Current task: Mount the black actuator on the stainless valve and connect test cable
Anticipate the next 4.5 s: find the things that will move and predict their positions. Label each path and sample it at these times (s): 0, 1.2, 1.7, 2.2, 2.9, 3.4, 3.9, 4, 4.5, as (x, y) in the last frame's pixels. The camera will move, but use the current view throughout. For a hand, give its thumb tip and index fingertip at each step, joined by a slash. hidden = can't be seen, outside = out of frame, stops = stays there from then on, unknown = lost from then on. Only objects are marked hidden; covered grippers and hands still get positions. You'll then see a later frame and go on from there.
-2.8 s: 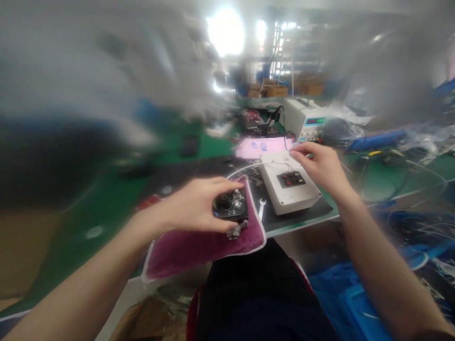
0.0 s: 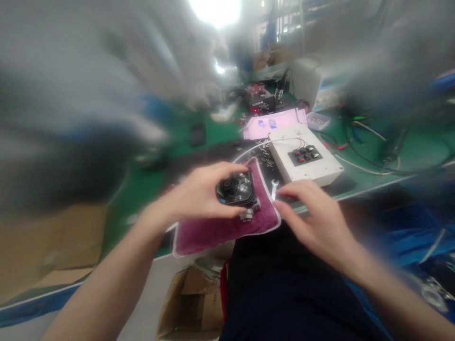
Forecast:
black actuator with stainless valve and white cable: (239, 194) (245, 181) (244, 181) (244, 179) (241, 182) (239, 183) (237, 179) (237, 178) (242, 167)
left hand: (242, 211)/(248, 170) (242, 173)/(247, 152) (243, 176)/(248, 152) (243, 179)/(248, 152) (241, 177)/(247, 154) (240, 177)/(245, 155) (238, 170)/(245, 154) (237, 166)/(245, 154) (243, 147)/(250, 155)
right hand: (278, 203)/(279, 190) (246, 212)/(263, 186) (244, 216)/(263, 190) (243, 216)/(264, 189) (241, 218)/(261, 189) (242, 223)/(259, 189) (239, 219)/(259, 188) (237, 215)/(259, 187) (240, 203)/(262, 180)

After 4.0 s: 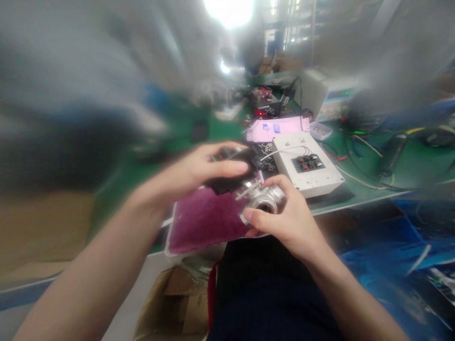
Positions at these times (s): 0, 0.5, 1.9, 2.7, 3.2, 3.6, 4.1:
black actuator with stainless valve and white cable: (244, 179) (251, 169) (247, 176) (232, 183) stops
left hand: (246, 168)/(252, 157) (257, 149)/(259, 158) (204, 134)/(220, 132) (238, 184)/(216, 160) (233, 171)/(227, 162) (234, 167)/(239, 163) (233, 167)/(239, 162)
right hand: (242, 217)/(264, 190) (247, 205)/(268, 184) (239, 210)/(269, 186) (309, 142)/(309, 142) stops

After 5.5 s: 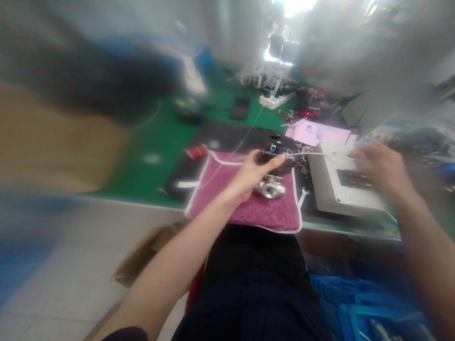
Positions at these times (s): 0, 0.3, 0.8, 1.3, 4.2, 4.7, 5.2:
black actuator with stainless valve and white cable: (272, 170) (272, 170) (272, 170) (284, 176) (288, 208) (275, 181) (276, 171)
left hand: (284, 158)/(275, 154) (284, 158)/(276, 154) (283, 158)/(275, 154) (294, 194)/(282, 151) (267, 165)/(287, 169) (246, 158)/(264, 142) (251, 163)/(259, 150)
right hand: (355, 155)/(353, 156) (357, 155)/(354, 157) (357, 155)/(356, 157) (297, 200)/(300, 151) (311, 221)/(304, 189) (291, 182)/(299, 144) unknown

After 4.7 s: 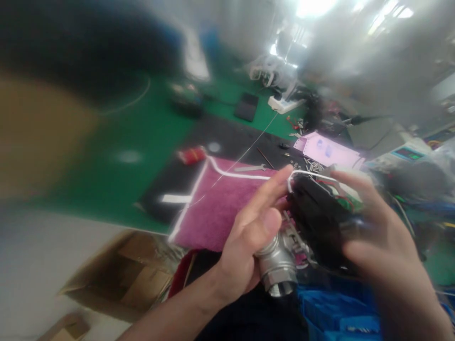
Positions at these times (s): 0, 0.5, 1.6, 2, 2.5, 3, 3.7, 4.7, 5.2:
black actuator with stainless valve and white cable: (309, 232) (299, 204) (302, 213) (300, 214) (297, 216) (297, 216) (302, 217) (320, 207) (325, 209)
left hand: (281, 203)/(293, 170) (269, 191)/(277, 171) (288, 217)/(310, 184) (284, 228)/(305, 182) (293, 261)/(294, 181) (293, 262)/(298, 182) (299, 263)/(303, 182) (333, 272)/(315, 164) (324, 277)/(311, 168)

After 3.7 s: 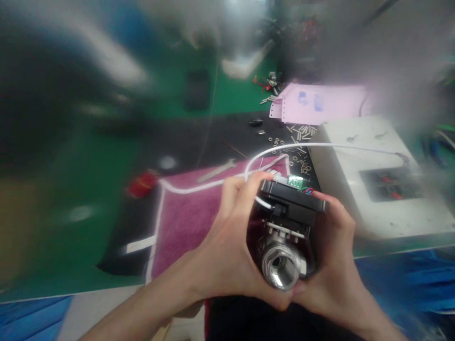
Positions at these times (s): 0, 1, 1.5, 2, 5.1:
black actuator with stainless valve and white cable: (287, 225) (298, 218) (312, 213) hidden (283, 224)
left hand: (293, 292)/(273, 179) (334, 323)/(268, 156) (325, 321)/(261, 168) (312, 315)/(243, 177) (283, 264)/(250, 182)
right hand: (270, 278)/(318, 196) (309, 288)/(321, 171) (344, 304)/(315, 178) unknown

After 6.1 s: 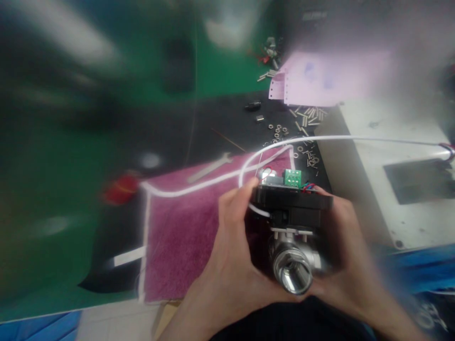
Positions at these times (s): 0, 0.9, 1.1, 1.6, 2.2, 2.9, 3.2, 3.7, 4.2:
black actuator with stainless valve and white cable: (291, 226) (293, 235) (292, 236) (289, 232) (286, 229) stops
right hand: (288, 266)/(317, 194) (285, 281)/(322, 199) (284, 278)/(317, 197) (288, 267)/(313, 196) (285, 266)/(310, 196) (284, 268)/(312, 195) (285, 272)/(326, 205) (286, 275)/(305, 255) (290, 269)/(298, 254)

